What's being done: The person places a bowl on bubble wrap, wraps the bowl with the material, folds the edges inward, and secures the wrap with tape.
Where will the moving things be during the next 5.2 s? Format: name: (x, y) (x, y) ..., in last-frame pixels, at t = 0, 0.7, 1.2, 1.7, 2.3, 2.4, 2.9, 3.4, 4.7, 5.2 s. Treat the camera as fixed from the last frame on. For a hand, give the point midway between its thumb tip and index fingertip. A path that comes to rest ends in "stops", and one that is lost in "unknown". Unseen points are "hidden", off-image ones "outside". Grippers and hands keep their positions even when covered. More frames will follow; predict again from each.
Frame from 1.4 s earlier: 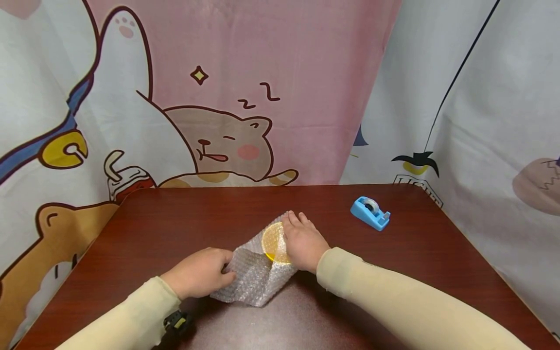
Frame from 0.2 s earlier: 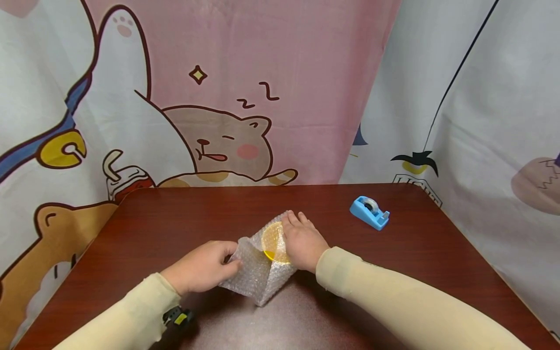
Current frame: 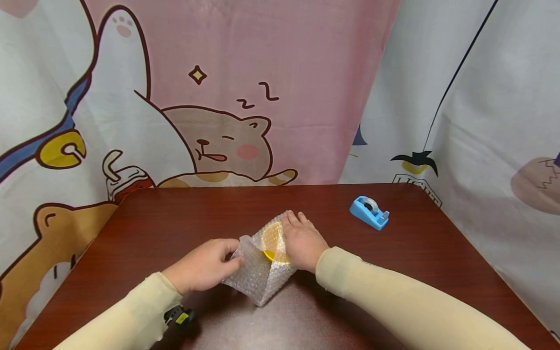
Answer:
bubble wrap around a yellow bowl: (263, 262) (267, 260) (270, 259) (273, 258) (275, 256) (275, 256) (276, 255) (277, 254) (281, 250) (285, 249)
left hand: (246, 264) (253, 257) (259, 253) (264, 245) (267, 237) (268, 237) (269, 241) (279, 262) (287, 246) (292, 240)

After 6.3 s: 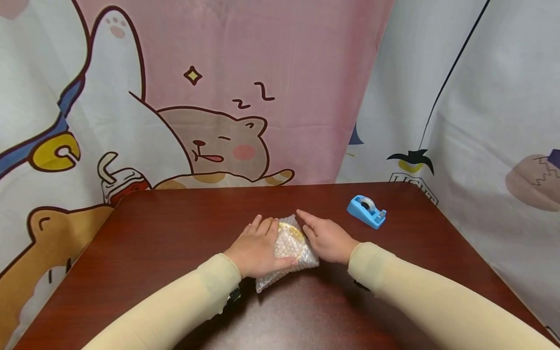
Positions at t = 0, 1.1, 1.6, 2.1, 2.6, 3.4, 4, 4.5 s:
right hand: (305, 221) (339, 204) (357, 196) (374, 195) (379, 207) (382, 214) (379, 217) (378, 220)

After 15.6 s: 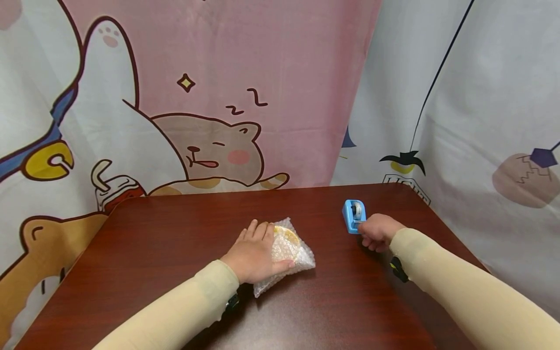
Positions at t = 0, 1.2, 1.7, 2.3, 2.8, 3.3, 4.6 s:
strip of clear tape: (359, 227) (336, 237) (330, 235) (325, 233) (315, 233) (300, 238) (292, 245)
right hand: (370, 238) (343, 241) (338, 240) (335, 239) (321, 235) (308, 239) (298, 248)

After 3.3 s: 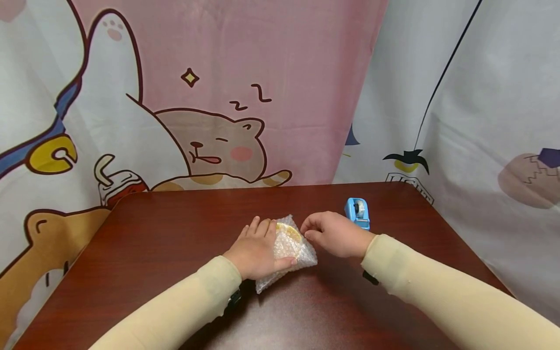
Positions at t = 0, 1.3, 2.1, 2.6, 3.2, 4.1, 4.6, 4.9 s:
strip of clear tape: (303, 235) (295, 242) stops
right hand: (311, 237) (301, 245) (304, 245) (305, 247) (306, 248) stops

